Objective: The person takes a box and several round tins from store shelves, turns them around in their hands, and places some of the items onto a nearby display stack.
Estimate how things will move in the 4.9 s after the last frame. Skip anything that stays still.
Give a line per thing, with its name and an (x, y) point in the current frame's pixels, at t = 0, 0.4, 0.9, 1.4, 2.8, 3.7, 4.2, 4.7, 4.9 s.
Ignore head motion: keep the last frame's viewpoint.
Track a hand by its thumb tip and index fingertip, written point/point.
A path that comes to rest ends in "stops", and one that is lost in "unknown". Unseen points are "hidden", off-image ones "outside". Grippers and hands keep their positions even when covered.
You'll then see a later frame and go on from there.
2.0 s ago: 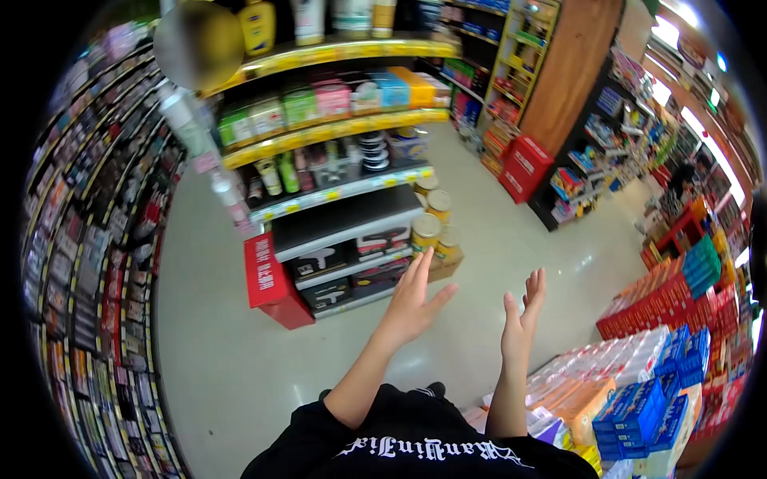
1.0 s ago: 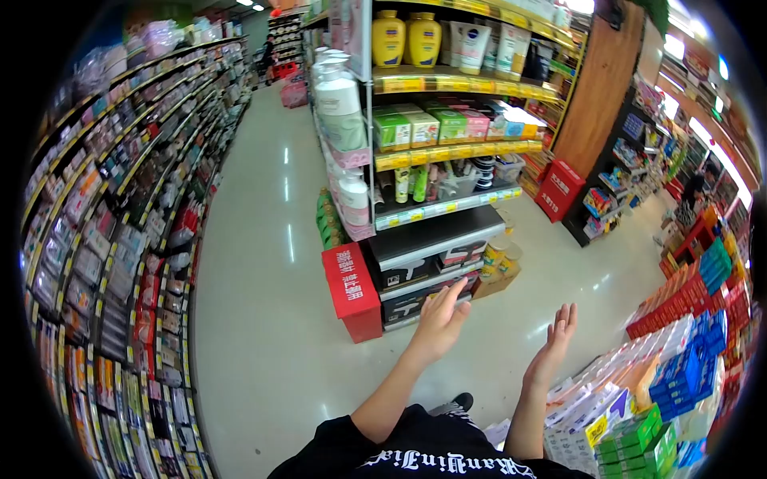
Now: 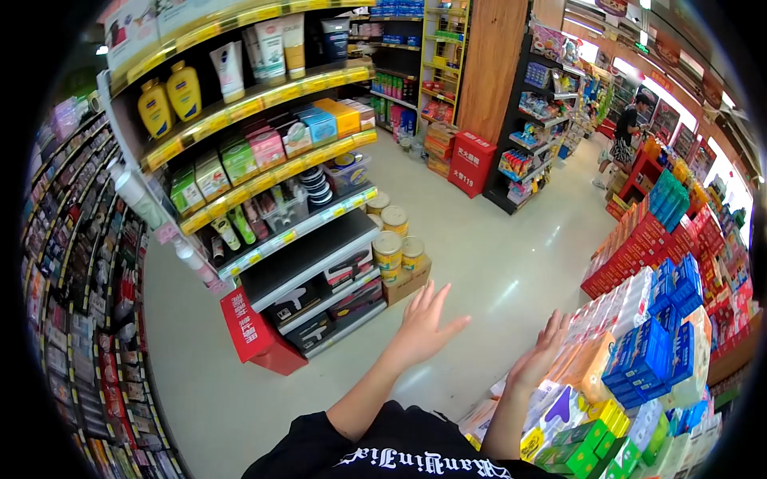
left hand: (465, 324)/(443, 283) (463, 249)/(436, 224) (439, 158)/(420, 144) (442, 140)/(423, 128) (424, 73)/(412, 69) (405, 67)/(392, 68) (388, 61)/(376, 64) (376, 60)/(365, 63) (376, 59)/(367, 61)
right hand: (561, 330)/(566, 312) (534, 277)/(545, 269) (501, 179)/(524, 173) (490, 145)/(500, 134) (465, 85)/(466, 83) (438, 71)/(439, 69) (418, 66)/(419, 65) (403, 63)/(404, 61) (403, 63)/(404, 61)

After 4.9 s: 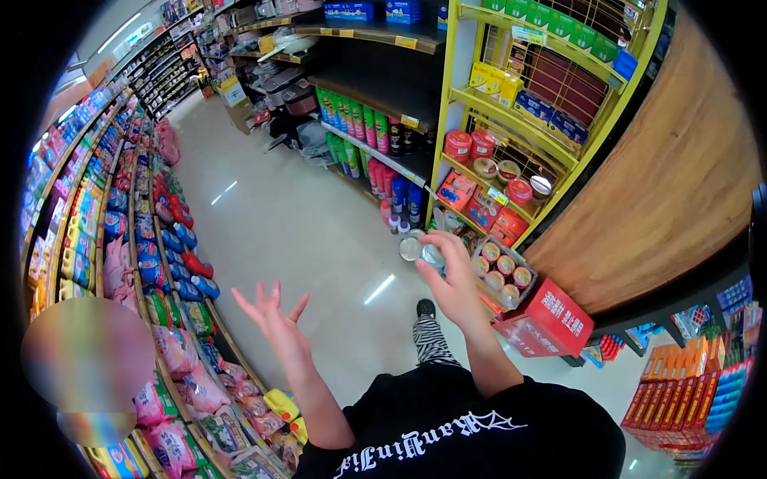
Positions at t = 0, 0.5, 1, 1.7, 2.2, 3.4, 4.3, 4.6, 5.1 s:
left hand: (267, 293)/(237, 288) (388, 126)/(369, 118) (469, 99)/(458, 89) (483, 81)/(486, 81) (488, 103)/(487, 101) (488, 104)/(487, 100) (487, 103)/(487, 99) (488, 103)/(488, 100) (490, 100)/(491, 93)
right hand: (420, 264)/(427, 241) (485, 132)/(490, 121) (529, 126)/(535, 121) (499, 91)/(520, 83) (502, 93)/(521, 78) (509, 90)/(526, 82) (510, 81)/(527, 90) (515, 85)/(521, 79) (516, 97)/(520, 80)

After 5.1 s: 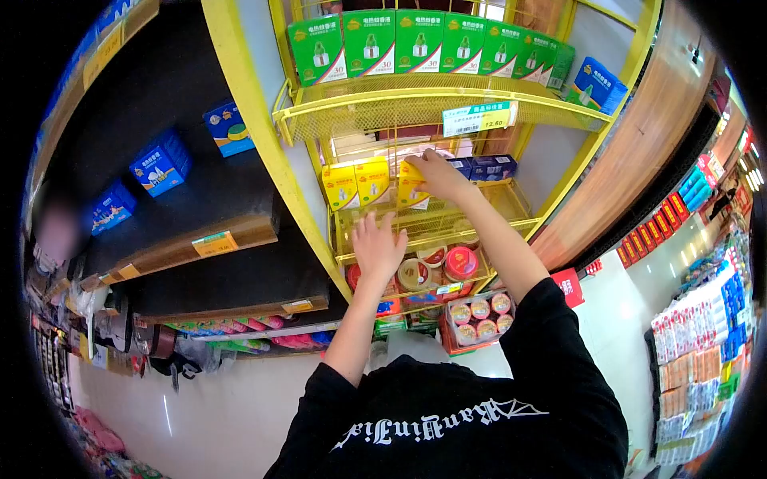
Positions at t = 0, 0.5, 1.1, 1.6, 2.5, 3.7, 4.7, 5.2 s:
small yellow box: (412, 184) (451, 184) (404, 186) (403, 186) (393, 177) (400, 176) stops
left hand: (402, 232)/(390, 216) (382, 203)/(377, 166) (379, 202)/(376, 166) (378, 206)/(375, 169) (386, 195)/(376, 164) (383, 186)/(377, 171) (367, 323)/(366, 302) (372, 298)/(357, 289)
right hand: (418, 190)/(406, 159) (464, 187)/(446, 159) (428, 186)/(412, 165) (422, 184)/(405, 163) (406, 179)/(399, 156) (408, 194)/(399, 169) (394, 306)/(393, 297) (375, 281)/(383, 270)

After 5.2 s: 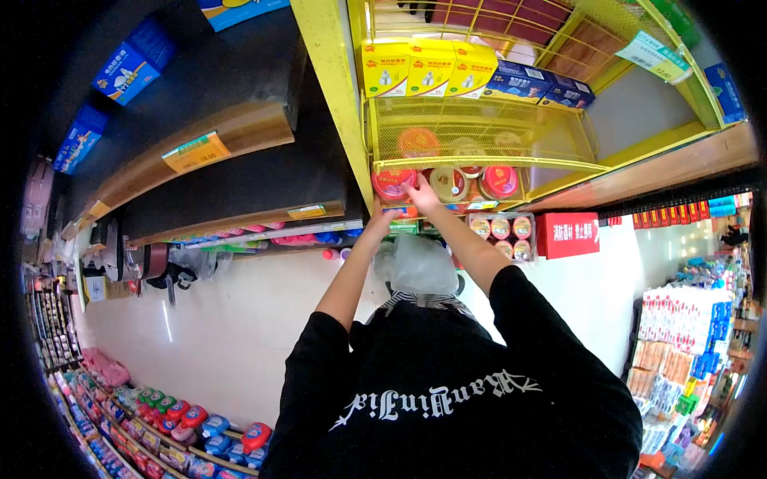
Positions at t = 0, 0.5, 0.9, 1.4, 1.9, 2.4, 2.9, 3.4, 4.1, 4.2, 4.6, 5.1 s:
round red tin: (393, 182) (411, 195) (442, 225) (559, 295) (633, 380) (640, 412) (681, 384) (686, 367) (687, 395) (686, 397) (699, 391) (698, 386)
left hand: (400, 208)/(379, 193) (400, 211)/(397, 202) (415, 231)/(416, 234) (525, 282)/(512, 272) (613, 360)/(607, 350) (627, 390)/(622, 384) (668, 367)/(665, 362) (673, 354)/(669, 348) (680, 383)/(681, 378) (679, 388)/(679, 381) (688, 387)/(691, 383) (691, 380)/(689, 377)
right hand: (401, 185)/(410, 171) (422, 203)/(432, 191) (448, 237)/(449, 226) (545, 305)/(546, 288) (615, 381)/(613, 372) (621, 414)/(619, 410) (663, 390)/(661, 387) (672, 373)/(668, 371) (673, 398)/(669, 397) (670, 399)/(666, 399) (685, 395)/(682, 397) (686, 389)/(683, 390)

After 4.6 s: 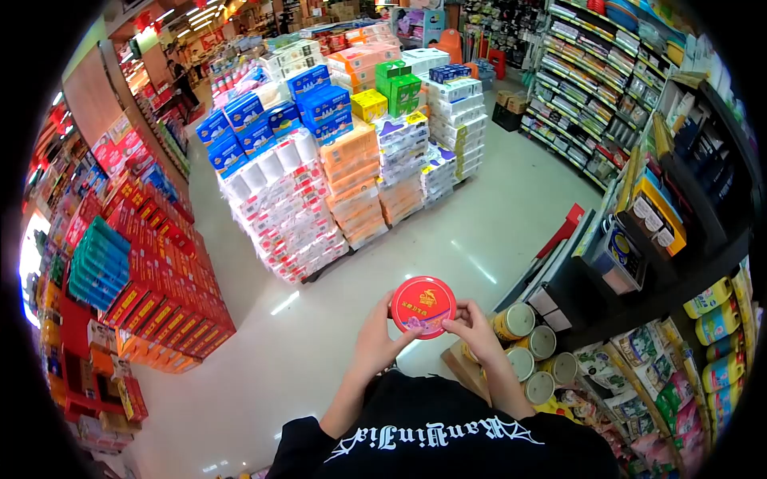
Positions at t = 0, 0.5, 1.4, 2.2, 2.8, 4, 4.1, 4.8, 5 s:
round red tin: (423, 308) (392, 247) (474, 142) (469, 94) (496, 78) (480, 61) (477, 61) stops
bunch of three dark blue boxes: (458, 72) (458, 72) (458, 72) (458, 72) (458, 72) (458, 66) (453, 70) (471, 68) (473, 75)
left hand: (419, 332)/(394, 293) (379, 251)/(372, 242) (464, 138)/(461, 138) (461, 90)/(460, 92) (490, 77)/(488, 78) (467, 64)/(463, 56) (466, 71)/(459, 60) (478, 65)/(471, 54) (482, 70)/(472, 61)
right hand: (445, 321)/(448, 305) (410, 253)/(413, 245) (492, 147)/(487, 150) (482, 97)/(480, 99) (507, 79)/(503, 81) (489, 61)/(486, 62) (486, 61)/(485, 63) (483, 55)/(481, 57) (481, 54)/(478, 56)

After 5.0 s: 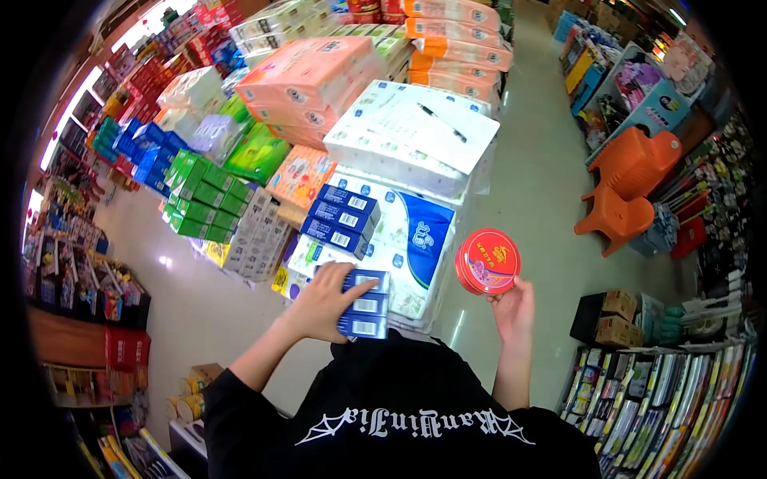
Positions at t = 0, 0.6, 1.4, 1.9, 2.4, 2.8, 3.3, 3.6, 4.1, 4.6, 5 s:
round red tin: (488, 261) (475, 253) (419, 223) (410, 212) (410, 212) (410, 212) hidden hidden hidden hidden hidden
bunch of three dark blue boxes: (363, 304) (329, 275) (328, 241) (328, 241) (328, 241) (328, 241) (328, 241) hidden hidden hidden hidden
left hand: (347, 333)/(375, 282) (316, 300)/(349, 260) (412, 267)/(390, 229) (390, 294)/(381, 271) (262, 394)/(254, 395) (215, 454)/(212, 453) outside (176, 455)/(175, 455) (120, 381)/(118, 382) (104, 362)/(102, 364) (93, 369)/(92, 371)
right hand: (520, 277)/(505, 273) (509, 264)/(492, 259) (439, 234)/(432, 237) (410, 265)/(418, 247) (293, 359)/(286, 353) (212, 413)/(210, 408) (180, 431)/(181, 429) (152, 407)/(153, 408) (110, 333)/(112, 334) (102, 319)/(104, 320) (86, 328)/(87, 328)

